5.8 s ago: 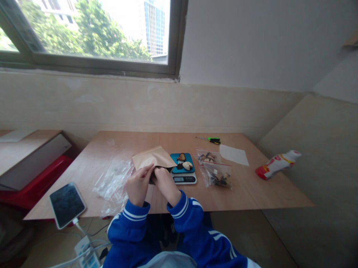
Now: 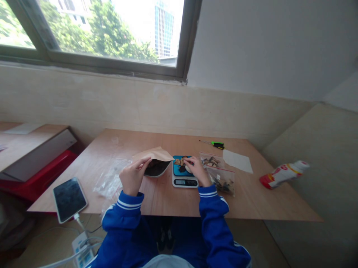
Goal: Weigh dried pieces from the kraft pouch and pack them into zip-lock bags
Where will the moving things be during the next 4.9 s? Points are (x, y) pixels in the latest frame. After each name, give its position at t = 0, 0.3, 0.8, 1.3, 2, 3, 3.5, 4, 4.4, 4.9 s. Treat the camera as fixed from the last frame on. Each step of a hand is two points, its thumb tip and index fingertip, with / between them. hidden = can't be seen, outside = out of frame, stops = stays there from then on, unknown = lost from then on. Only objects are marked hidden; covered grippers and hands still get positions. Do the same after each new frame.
small dark dried piece: hidden hidden hidden hidden hidden hidden hidden hidden (174, 165) (178, 156)
left hand: (148, 161)/(147, 159) (149, 161)/(147, 158) (156, 168)/(157, 167) (135, 186)/(133, 180) (149, 167)/(151, 166) (150, 166)/(151, 162) (151, 167)/(153, 163) (149, 165)/(151, 162) (146, 162)/(147, 160) (145, 164)/(146, 162)
right hand: (184, 161)/(182, 161) (179, 172)/(176, 171) (200, 181)/(192, 178) (189, 203)/(178, 202) (165, 209)/(152, 210) unknown

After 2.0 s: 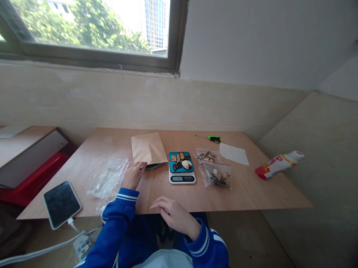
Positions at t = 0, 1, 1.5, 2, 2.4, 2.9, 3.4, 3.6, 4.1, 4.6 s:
small dark dried piece: hidden hidden hidden hidden (170, 162) (174, 152) hidden hidden hidden hidden
left hand: (145, 166)/(146, 164) (144, 165)/(146, 161) (146, 166)/(148, 162) (143, 164)/(145, 161) (140, 162)/(141, 160) (139, 163)/(141, 161) (142, 162)/(143, 160) (144, 164)/(145, 162) (133, 183)/(132, 179) (130, 186)/(129, 189)

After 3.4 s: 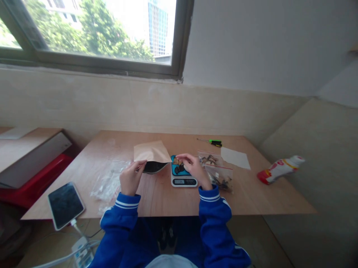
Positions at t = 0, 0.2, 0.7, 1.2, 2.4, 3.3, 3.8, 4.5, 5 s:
clear zip-lock bag: hidden hidden hidden (115, 191) (126, 186) (130, 188) (154, 176) (168, 166) (176, 165)
left hand: (145, 164)/(146, 162) (147, 166)/(148, 164) (135, 185)/(134, 181) (132, 188)/(132, 191) (122, 186)/(118, 188) (130, 184)/(126, 186) (142, 174)/(139, 173) (166, 169)/(165, 171) (173, 164)/(172, 162)
right hand: (182, 159)/(175, 158) (158, 186)/(148, 186) (162, 201)/(153, 195) (161, 199)/(155, 195) (157, 182)/(154, 172) (145, 176)/(142, 173) (167, 174)/(166, 173) (182, 164)/(182, 155) (187, 169)/(186, 162)

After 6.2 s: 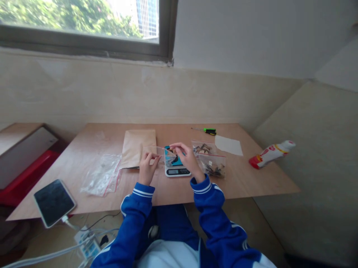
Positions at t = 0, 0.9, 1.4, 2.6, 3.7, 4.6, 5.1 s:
large pale dried slice: (153, 232) (153, 231) (171, 167) (163, 164) (164, 164) (162, 161) (161, 160)
tan dried piece: (177, 148) (177, 148) (177, 148) (176, 150) (166, 151) hidden hidden
right hand: (175, 147)/(170, 147) (155, 236)/(153, 226) (169, 175)/(170, 163) (173, 152)/(172, 149) (173, 149)/(168, 149) (169, 153)/(166, 151) (172, 149)/(168, 149)

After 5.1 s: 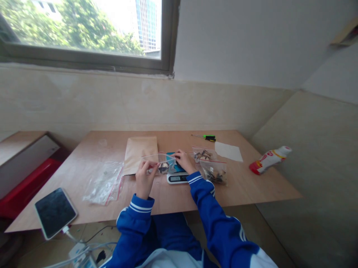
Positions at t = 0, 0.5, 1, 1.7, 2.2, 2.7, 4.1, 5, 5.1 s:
clear zip-lock bag: (161, 165) (163, 165) (160, 165) (156, 165) (161, 165) (164, 165) (168, 171) (166, 174) (166, 174)
large pale dried slice: (164, 167) (165, 168) hidden hidden hidden (166, 168) (172, 171) (170, 174) (170, 175)
flat dark dried piece: (178, 167) (178, 167) (178, 167) (178, 165) (172, 152) hidden hidden hidden hidden
left hand: (159, 164)/(157, 166) (160, 165)/(159, 167) (157, 165)/(155, 167) (155, 165)/(153, 167) (160, 167)/(159, 168) (161, 168)/(160, 169) (147, 163)/(147, 165) (147, 163)/(149, 165) (149, 164)/(150, 166)
right hand: (174, 157)/(170, 156) (177, 146)/(175, 142) (173, 153)/(168, 150) (176, 165)/(175, 166) (170, 152)/(168, 151) (174, 160)/(172, 151) (191, 160)/(184, 162) (182, 165)/(180, 166) (183, 166)/(180, 167)

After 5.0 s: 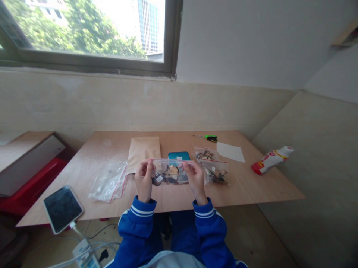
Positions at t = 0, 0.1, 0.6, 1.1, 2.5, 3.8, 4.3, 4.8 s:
clear zip-lock bag: (169, 172) (169, 173) (169, 174) (169, 173) (166, 177) (154, 180) (156, 183) (157, 182)
left hand: (151, 162)/(153, 163) (152, 163)/(154, 165) (153, 163)/(153, 167) (158, 167)/(158, 166) (158, 168)/(158, 168) (151, 174)/(151, 177) (146, 174)/(147, 175) (147, 174)/(147, 175)
right hand: (185, 164)/(182, 164) (185, 165)/(183, 166) (182, 168)/(180, 168) (182, 165)/(181, 167) (173, 169)/(172, 171) (155, 172)/(153, 177) (157, 174)/(155, 178) (164, 175)/(161, 178)

